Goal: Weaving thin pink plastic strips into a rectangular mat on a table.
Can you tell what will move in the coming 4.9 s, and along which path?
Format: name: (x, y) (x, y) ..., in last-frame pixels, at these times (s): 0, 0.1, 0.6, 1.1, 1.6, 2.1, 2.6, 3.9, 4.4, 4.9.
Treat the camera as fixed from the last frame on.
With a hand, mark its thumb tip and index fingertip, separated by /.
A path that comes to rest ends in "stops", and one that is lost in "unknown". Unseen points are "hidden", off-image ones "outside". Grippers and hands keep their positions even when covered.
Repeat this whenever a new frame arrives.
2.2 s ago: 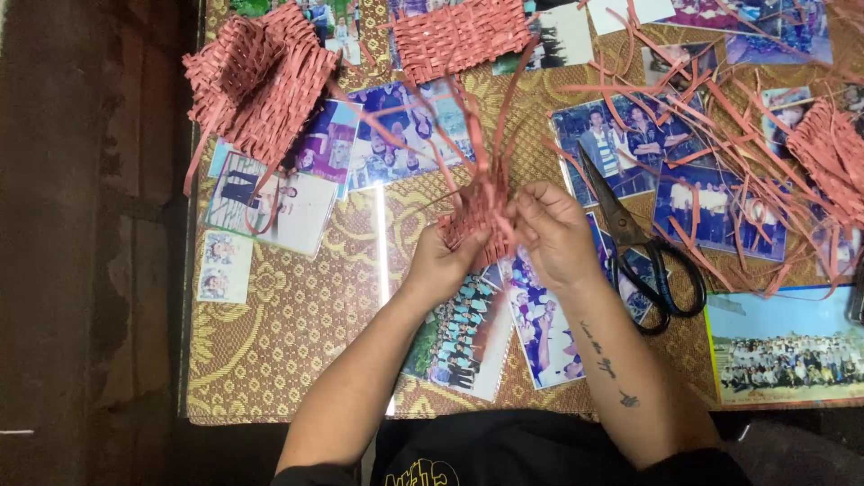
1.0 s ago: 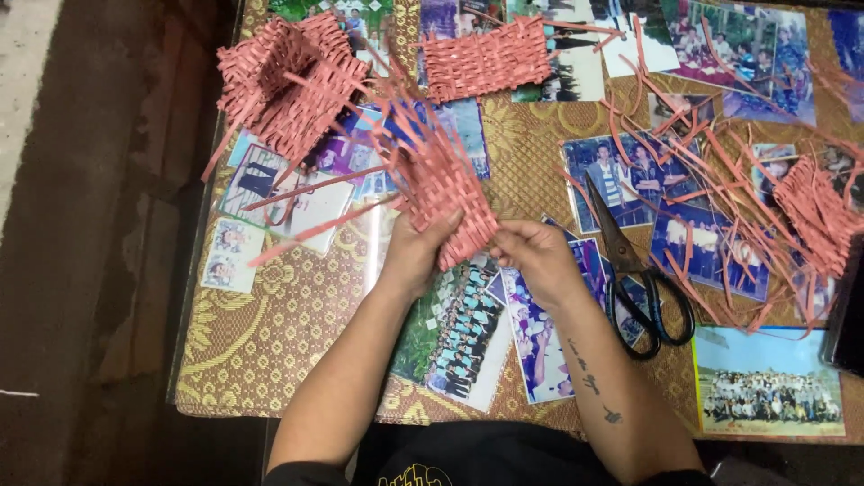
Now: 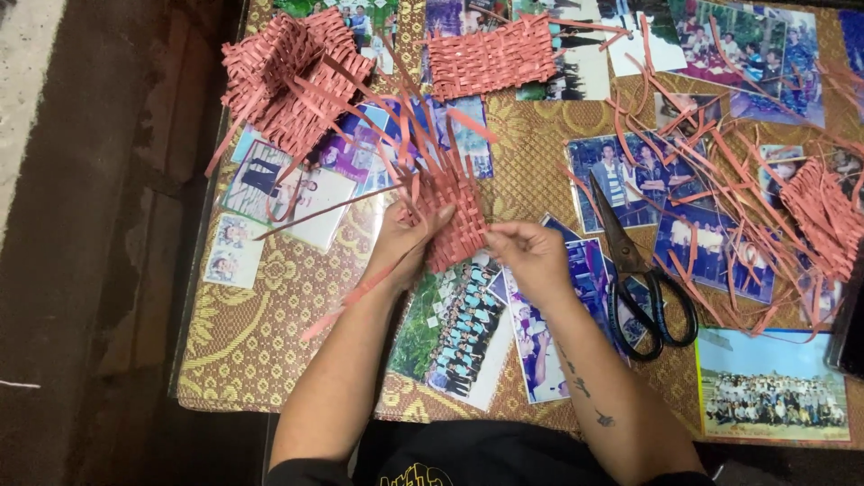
pink woven mat with long loose strips: (452, 216) (455, 220) (477, 227) (474, 220) (466, 225) (466, 225) (471, 224) (459, 226) stops
left hand: (458, 202)/(453, 198) (460, 207)/(456, 205) (476, 218)/(474, 223) (464, 205)/(468, 213) (460, 205)/(465, 197) (455, 200)/(461, 193) (462, 208)/(466, 199) (459, 202)/(456, 198) (454, 208)/(455, 202) (464, 211)/(465, 205)
right hand: (489, 238)/(493, 228) (510, 225)/(512, 215) (513, 230)/(504, 234) (515, 227)/(513, 236) (510, 237)/(514, 246) (502, 236)/(505, 247) (504, 228)/(503, 241) (496, 243)/(497, 235) (498, 246)/(498, 241) (484, 251)/(499, 235)

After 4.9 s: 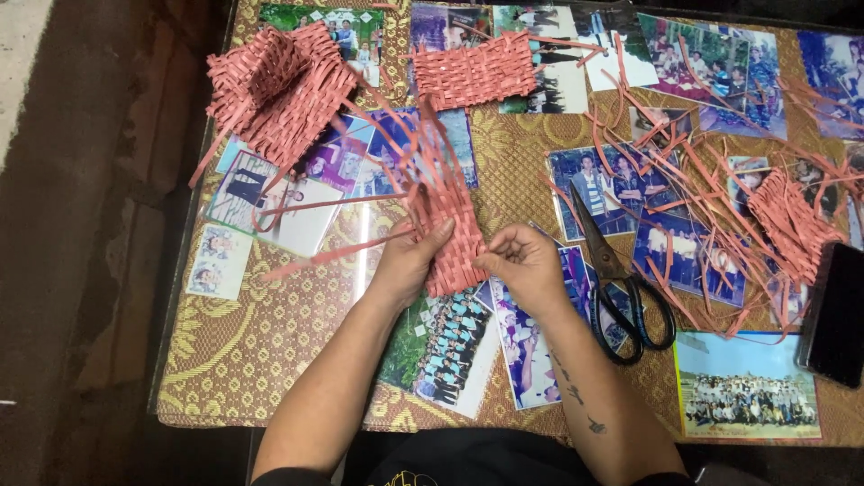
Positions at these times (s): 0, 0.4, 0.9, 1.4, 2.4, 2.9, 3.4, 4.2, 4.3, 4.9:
pink woven mat with long loose strips: (450, 240) (451, 243) (456, 255) (465, 260) (477, 251) (475, 270) (475, 259) (472, 270) (472, 268) (468, 253)
left hand: (452, 221)/(453, 215) (457, 219)/(454, 213) (467, 233)/(463, 219) (480, 270)/(477, 250) (491, 259)/(483, 244) (481, 238)/(478, 253) (484, 241)/(484, 243) (484, 228)/(477, 235) (482, 233)/(476, 238) (459, 229)/(454, 233)
right hand: (471, 260)/(487, 245) (482, 255)/(488, 241) (477, 247)/(482, 229) (493, 237)/(493, 239) (505, 233)/(501, 227) (488, 244)/(497, 213) (489, 241)/(495, 213) (485, 246)/(484, 237) (493, 241)/(491, 238) (497, 248)/(505, 258)

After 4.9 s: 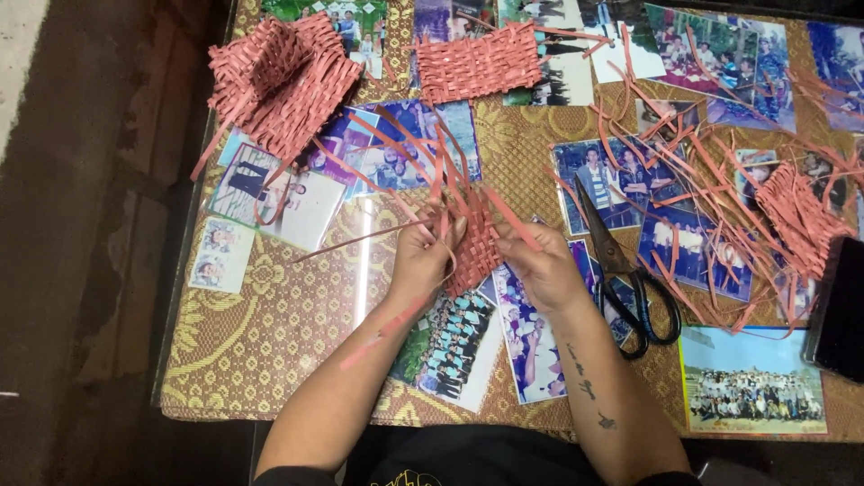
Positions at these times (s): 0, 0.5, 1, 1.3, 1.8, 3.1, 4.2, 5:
pink woven mat with long loose strips: (470, 247) (472, 250) (470, 252) (467, 254) (470, 261) (494, 242) (477, 255) (462, 269)
left hand: (461, 223)/(456, 227) (463, 224)/(458, 233) (466, 220)/(465, 229) (461, 205)/(459, 207) (470, 217)/(458, 232) (412, 184)/(360, 170) (480, 226)/(482, 218) (478, 237)/(472, 250)
right hand: (500, 243)/(507, 252) (494, 240)/(505, 247) (493, 237)/(494, 244) (494, 241)/(495, 236) (490, 234)/(496, 226) (511, 219)/(505, 212) (492, 225)/(484, 225) (476, 238)/(476, 229)

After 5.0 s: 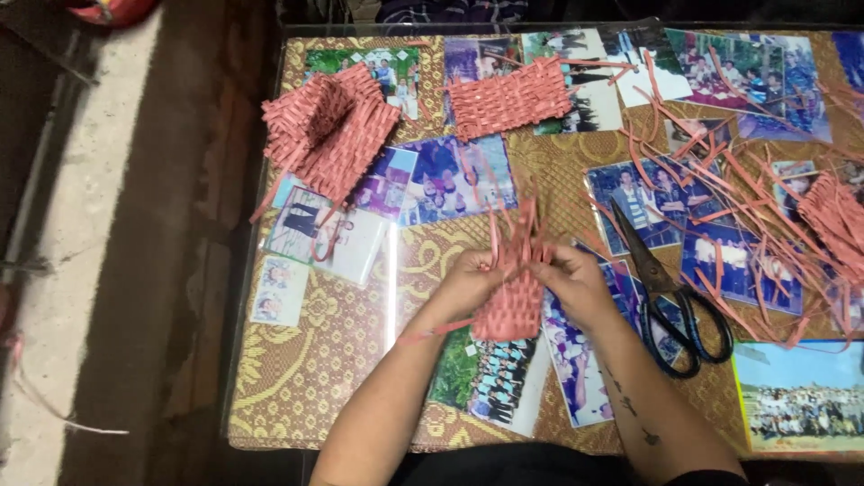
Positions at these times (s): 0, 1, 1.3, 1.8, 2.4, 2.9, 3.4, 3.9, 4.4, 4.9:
pink woven mat with long loose strips: (510, 294) (538, 274) (522, 257) (532, 243) (512, 234) (482, 209) (477, 208) (465, 201) (463, 214) (468, 215)
left hand: (525, 262)/(520, 275) (528, 272)/(537, 265) (517, 257)/(503, 226) (507, 254)/(529, 234) (504, 240)/(530, 272) (501, 245)/(510, 240) (482, 235)/(482, 232) (468, 235)/(465, 231) (466, 227)/(471, 233) (477, 230)/(480, 236)
right hand: (523, 264)/(521, 255) (589, 228)/(580, 207) (540, 259)/(544, 253) (568, 247)/(563, 244) (548, 261)/(540, 255) (551, 240)/(525, 243) (523, 256)/(510, 255) (517, 275)/(514, 272) (537, 263)/(529, 259) (510, 281)/(518, 254)

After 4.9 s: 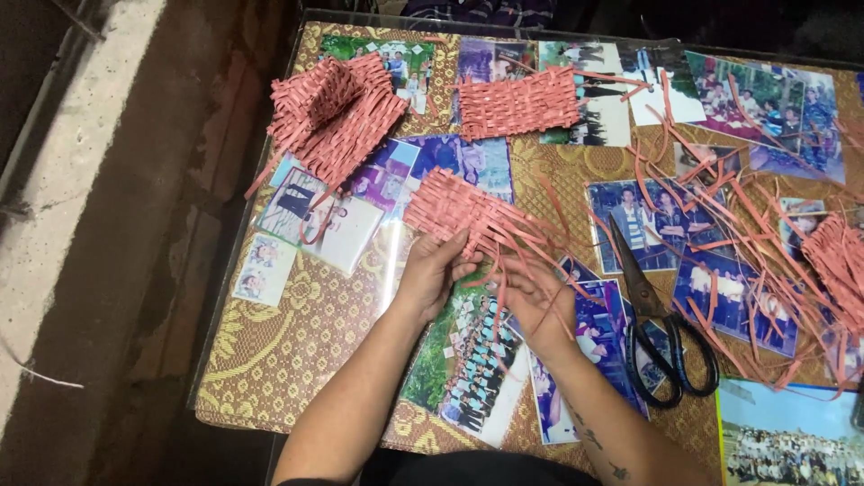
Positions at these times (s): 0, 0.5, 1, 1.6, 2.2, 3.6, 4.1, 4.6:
pink woven mat with long loose strips: (459, 216) (460, 214) (458, 212) (465, 232) (459, 242) (460, 237) (463, 240) (474, 239)
left hand: (465, 233)/(468, 239) (462, 236)/(464, 243) (467, 234)/(468, 237) (481, 242)/(480, 239) (505, 263)/(491, 240) (494, 248)/(487, 253) (491, 250)/(488, 258) (490, 264)/(486, 262)
right hand: (495, 288)/(506, 262) (509, 278)/(522, 252) (480, 294)/(495, 255) (510, 264)/(508, 260) (515, 260)/(513, 285) (514, 269)/(514, 261) (519, 279)/(513, 264) (535, 272)/(527, 269)

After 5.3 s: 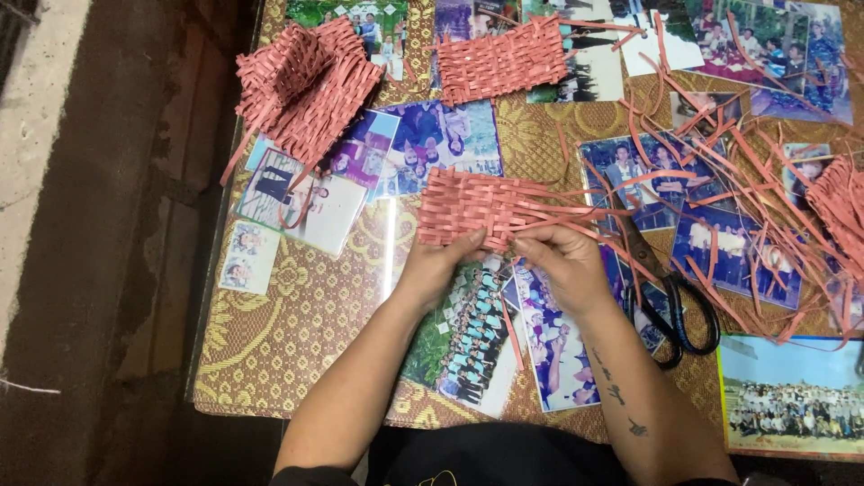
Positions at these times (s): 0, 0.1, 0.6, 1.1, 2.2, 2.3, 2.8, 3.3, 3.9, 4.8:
pink woven mat with long loose strips: (470, 209) (466, 209) (467, 215) (456, 200) (467, 205) (472, 207) (476, 215) (483, 216) (488, 219) (474, 206)
left hand: (486, 228)/(477, 213) (480, 222)/(478, 220) (474, 235)/(476, 234) (462, 222)/(463, 233) (471, 226)/(475, 233) (471, 231)/(473, 236) (474, 237)/(482, 234) (475, 231)/(489, 233) (484, 228)/(496, 238) (453, 216)/(469, 212)
right hand: (518, 242)/(515, 236) (520, 244)/(517, 238) (518, 257)/(520, 252) (489, 259)/(492, 252) (516, 239)/(516, 236) (516, 244)/(516, 239) (507, 245)/(508, 237) (511, 251)/(510, 247) (510, 253)/(509, 251) (508, 251)/(510, 241)

